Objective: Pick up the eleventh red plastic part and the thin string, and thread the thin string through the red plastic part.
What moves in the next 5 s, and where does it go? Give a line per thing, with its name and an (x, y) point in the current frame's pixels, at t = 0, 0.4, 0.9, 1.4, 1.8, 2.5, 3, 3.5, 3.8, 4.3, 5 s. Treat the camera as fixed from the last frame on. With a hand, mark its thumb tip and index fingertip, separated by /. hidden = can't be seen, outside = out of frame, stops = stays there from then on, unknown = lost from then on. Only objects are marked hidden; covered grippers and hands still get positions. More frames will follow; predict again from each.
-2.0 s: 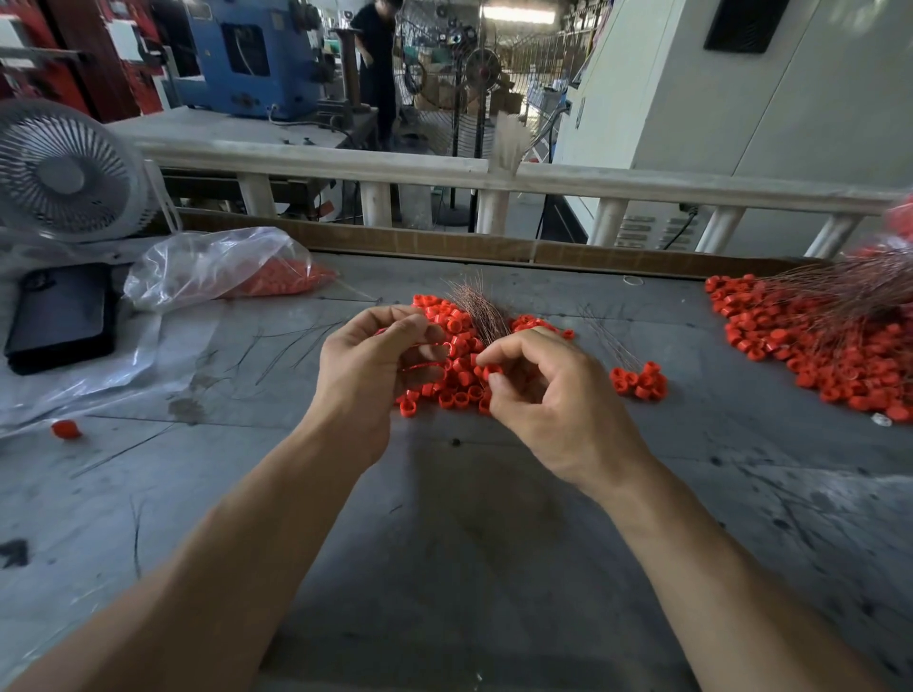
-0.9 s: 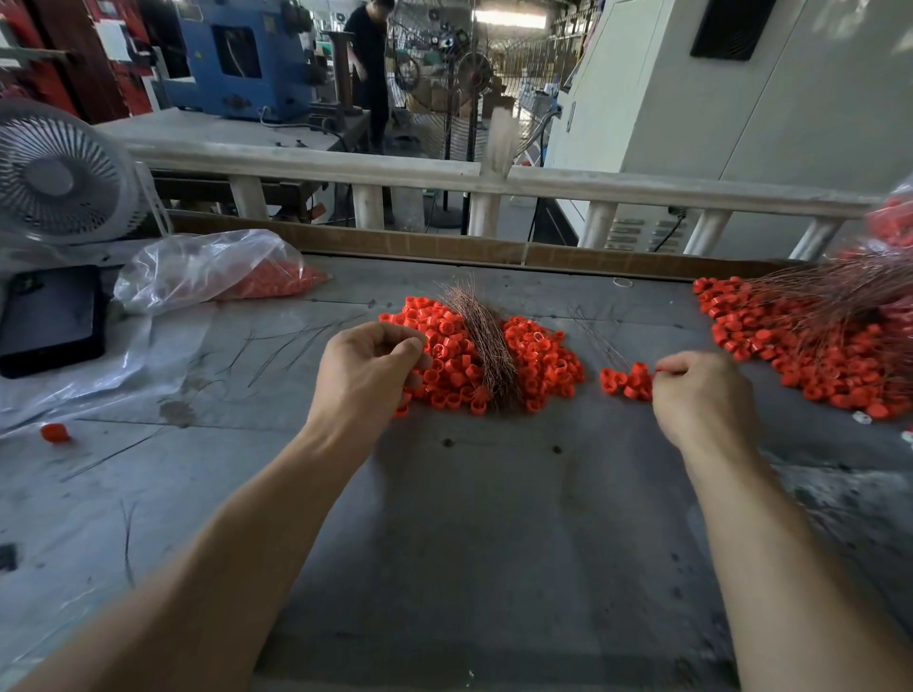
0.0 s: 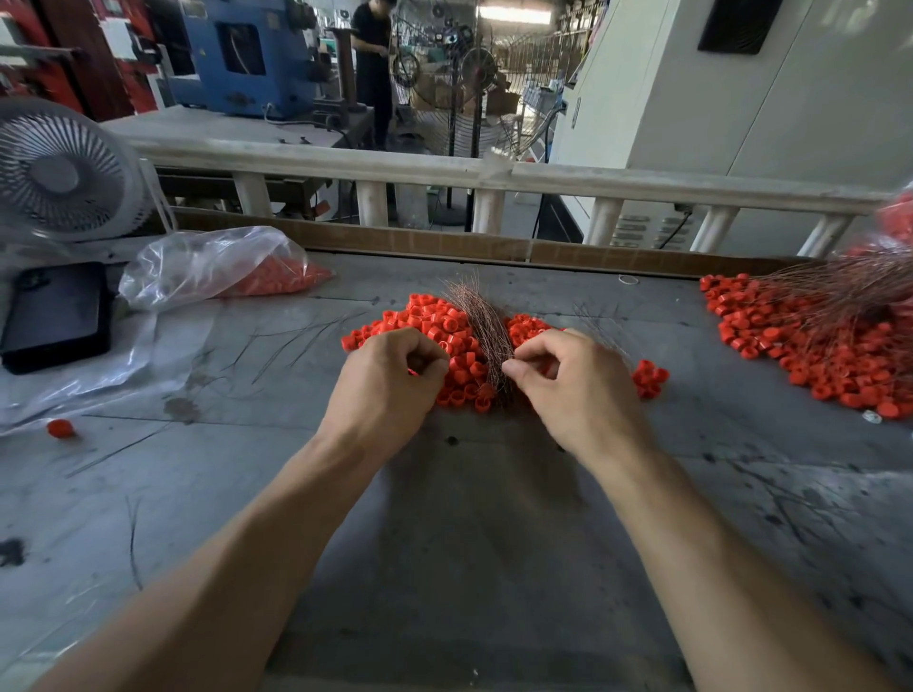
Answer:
red plastic cap: hidden hidden hidden hidden hidden (405, 407) (436, 377) (471, 344) (481, 330) (483, 335) (490, 343)
thin copper wire: hidden (467, 343) (500, 348) (463, 350) (482, 338) (496, 334) (559, 407) (522, 335) (503, 337) (494, 345) (501, 346)
left hand: (438, 363)/(449, 364) (445, 368)/(456, 369) (453, 367)/(462, 370) (480, 364)/(478, 368) (476, 342)/(475, 346) (431, 339)/(435, 346) (426, 399)/(372, 405) (470, 359)/(469, 338) (478, 353)/(479, 328) (479, 356)/(480, 329) (471, 351)/(482, 334)
right hand: (509, 361)/(516, 358) (519, 356)/(522, 357) (506, 345)/(504, 344) (467, 349)/(460, 336) (487, 348)/(470, 313) (514, 336)/(509, 345) (572, 309)/(566, 318) (527, 325)/(526, 336) (512, 335)/(506, 343) (498, 344)/(498, 347) (503, 347)/(503, 357)

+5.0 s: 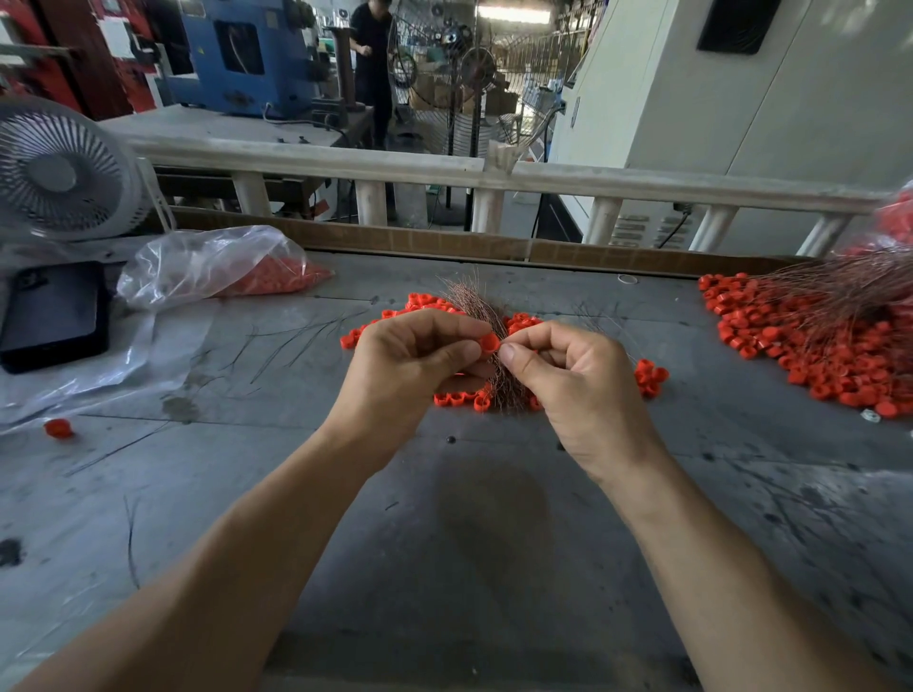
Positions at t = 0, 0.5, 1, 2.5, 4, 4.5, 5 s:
thin copper wire: (501, 345) (507, 341) (502, 352) (502, 348) (489, 349) stops
left hand: (471, 351)/(481, 333) (476, 345)/(486, 330) (472, 336)/(475, 328) (480, 345)/(479, 335) (483, 348)/(493, 350) (479, 356)/(489, 355) (480, 351)/(495, 363)
right hand: (503, 346)/(503, 356) (517, 346)/(499, 353) (511, 357)/(498, 353) (507, 348)/(510, 352) (494, 355)/(493, 341) (478, 360)/(489, 347) (498, 347)/(503, 354)

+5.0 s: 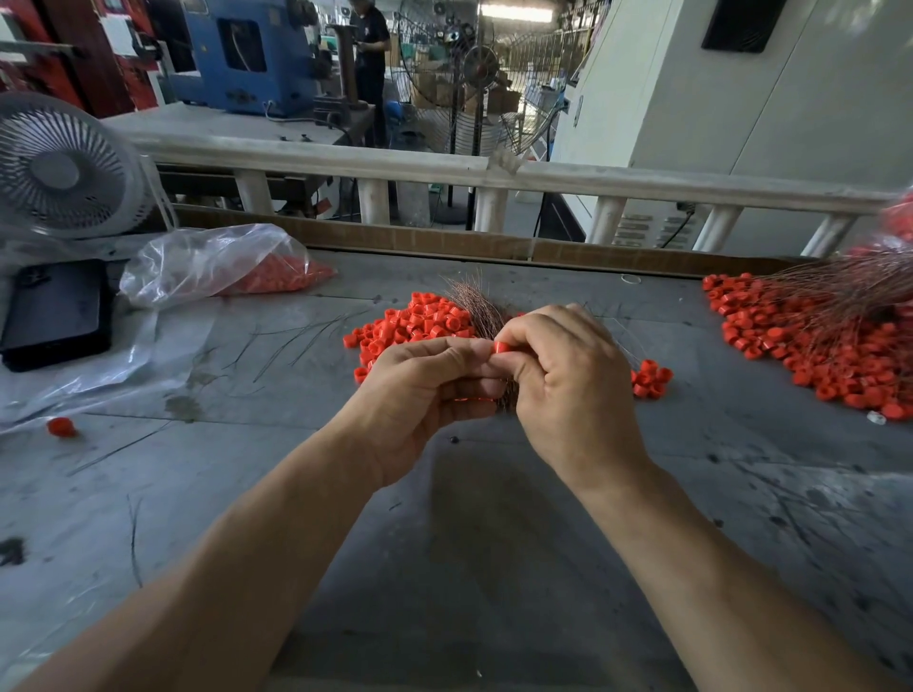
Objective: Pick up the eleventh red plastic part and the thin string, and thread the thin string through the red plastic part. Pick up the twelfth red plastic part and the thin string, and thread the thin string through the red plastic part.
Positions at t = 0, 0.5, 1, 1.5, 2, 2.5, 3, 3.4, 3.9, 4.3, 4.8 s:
red plastic cap: (502, 347) (496, 342) (494, 352) (506, 368) (497, 374) hidden hidden hidden hidden hidden hidden
thin copper wire: (492, 352) (482, 344) (474, 338) (469, 343) (463, 344) (673, 304) (649, 343) hidden hidden hidden hidden
thin copper wire: hidden hidden hidden hidden hidden hidden hidden hidden (504, 357) (507, 335) (476, 341)
left hand: (485, 352)/(499, 363) (478, 347)/(485, 350) (460, 341)/(467, 337) (440, 323)/(438, 323) (435, 315)/(428, 316) (440, 383)/(378, 404) (417, 434)/(409, 421) (429, 406)/(444, 385) (439, 374)/(444, 368) (439, 357)/(451, 345) (474, 352)/(475, 349)
right hand: (502, 348)/(507, 355) (488, 351)/(489, 331) (491, 358)/(482, 340) (503, 375)/(493, 372) (506, 377)/(493, 370) (695, 353)/(682, 346) (682, 375)/(668, 373) (543, 362)/(533, 350) (508, 352)/(514, 349) (519, 334)/(518, 343) (479, 345)/(481, 345)

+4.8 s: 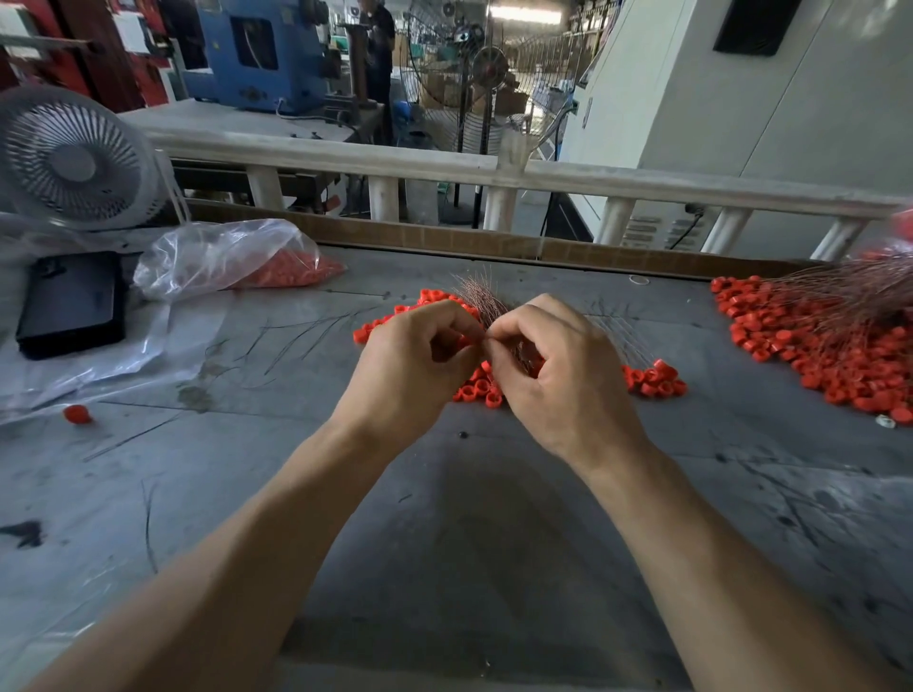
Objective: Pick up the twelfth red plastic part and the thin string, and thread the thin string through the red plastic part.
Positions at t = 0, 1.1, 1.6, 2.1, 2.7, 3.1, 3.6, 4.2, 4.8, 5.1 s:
red plastic cap: hidden hidden (475, 320) (487, 328) (493, 332) (503, 336) (503, 342) (502, 333) (491, 334) (487, 341)
thin copper wire: (485, 337) (496, 322) (528, 307) (514, 324) (506, 336) (514, 338) (514, 342) (521, 338) (508, 346) (546, 344)
left hand: (483, 348)/(484, 345) (477, 324)/(471, 328) (466, 341)/(481, 310) (483, 348)/(487, 320) (483, 349)/(483, 327) (481, 343)/(494, 330) (484, 350)/(495, 337) (487, 340)/(498, 332) (482, 337)/(487, 335) (478, 344)/(482, 341)
right hand: (489, 341)/(491, 341) (513, 325)/(511, 335) (537, 306)/(531, 307) (526, 319)/(516, 332) (511, 334)/(504, 350) (519, 336)/(516, 347) (517, 339)/(514, 350) (533, 337)/(512, 338) (519, 353)/(500, 347) (602, 350)/(592, 358)

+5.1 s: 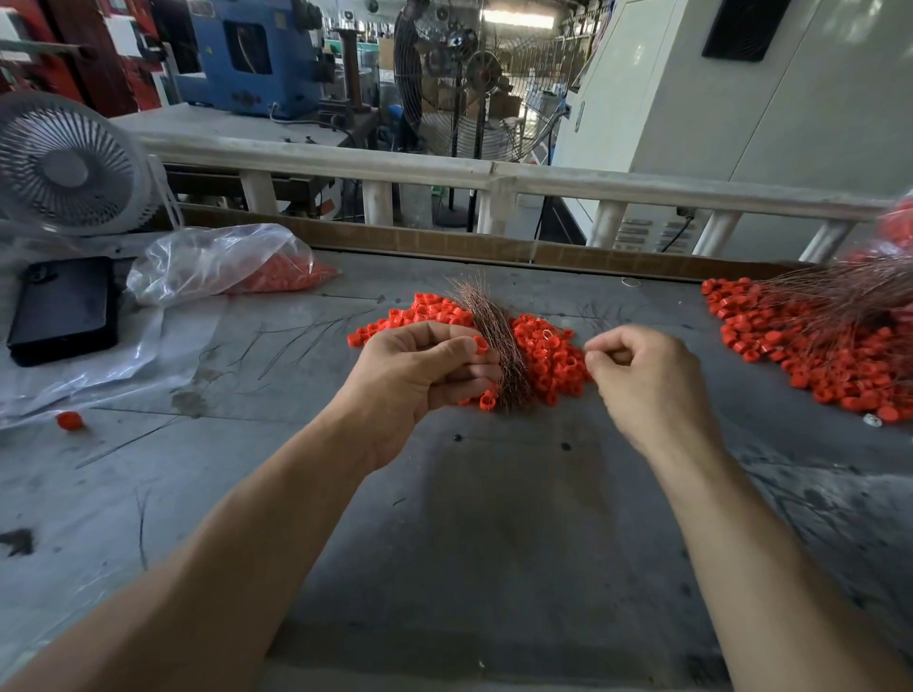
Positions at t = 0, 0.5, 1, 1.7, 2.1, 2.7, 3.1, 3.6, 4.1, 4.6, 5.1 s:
red plastic cap: (481, 344) (482, 347) (485, 347) (492, 348) (498, 348) (496, 346) (493, 345) (497, 345) (493, 356) (499, 352) (491, 339)
thin copper wire: (539, 347) (532, 367) (513, 345) (507, 343) (502, 349) (499, 350) (488, 351) (487, 351) (485, 359) (487, 356) (477, 339)
left hand: (472, 348)/(476, 344) (476, 348)/(477, 345) (478, 345)/(481, 345) (484, 348)/(484, 345) (486, 356)/(487, 350) (486, 353)/(490, 348) (482, 348)/(491, 350) (478, 350)/(491, 350) (481, 355)/(494, 362) (481, 353)/(495, 367) (474, 341)/(483, 348)
right hand: (595, 352)/(585, 360) (568, 382)/(579, 391) (530, 344)/(535, 345) (509, 350)/(512, 346) (504, 355)/(503, 348) (503, 353)/(502, 349) (491, 358)/(493, 343) (497, 352)/(503, 349) (485, 368)/(495, 357) (498, 355)/(509, 360) (479, 346)/(490, 332)

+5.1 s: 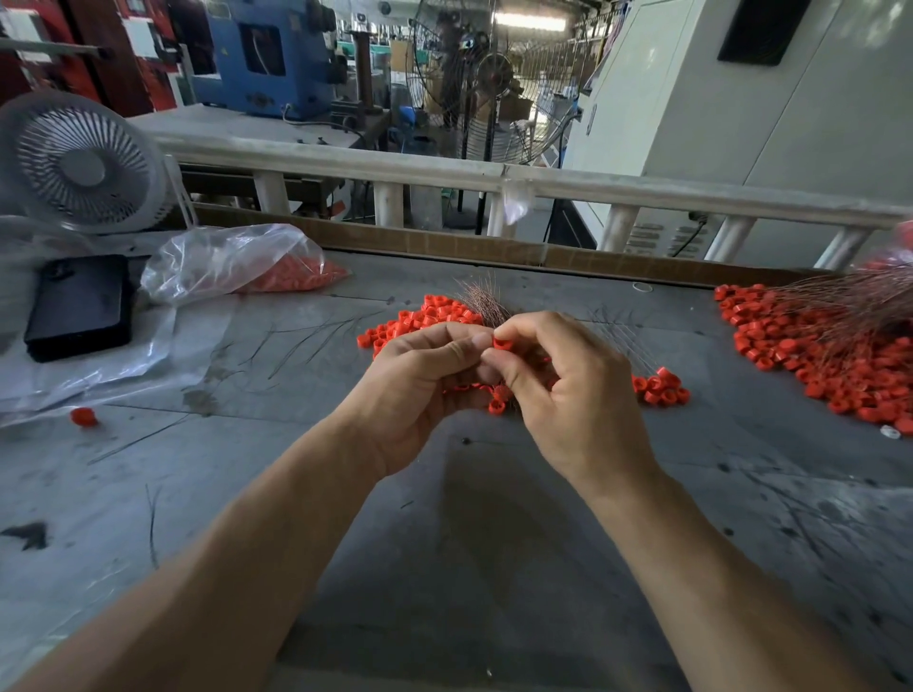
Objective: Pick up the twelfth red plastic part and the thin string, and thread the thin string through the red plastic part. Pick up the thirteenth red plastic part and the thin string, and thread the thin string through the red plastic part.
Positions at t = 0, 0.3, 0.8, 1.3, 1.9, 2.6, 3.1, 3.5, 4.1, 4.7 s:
red plastic cap: (502, 342) (498, 349) (495, 366) (492, 368) (505, 367) (543, 349) hidden hidden hidden hidden
thin copper wire: (488, 342) (483, 334) (496, 344) (476, 347) (465, 346) (508, 328) (624, 337) (628, 341) hidden hidden
left hand: (485, 344)/(493, 352) (484, 339)/(490, 345) (492, 350)/(489, 357) (460, 332)/(468, 344) (416, 319)/(435, 328) (419, 307)/(440, 327) (431, 332)/(441, 343) (427, 344)/(436, 358) (492, 393)/(479, 393) (491, 385)/(489, 381)
right hand: (490, 350)/(501, 335) (490, 356)/(490, 334) (495, 357)/(499, 348) (493, 371)/(486, 351) (495, 374)/(488, 354) (536, 354)/(533, 332) (641, 349)/(646, 359) (642, 353)/(650, 348) (525, 383)/(525, 370) (517, 381)/(514, 368)

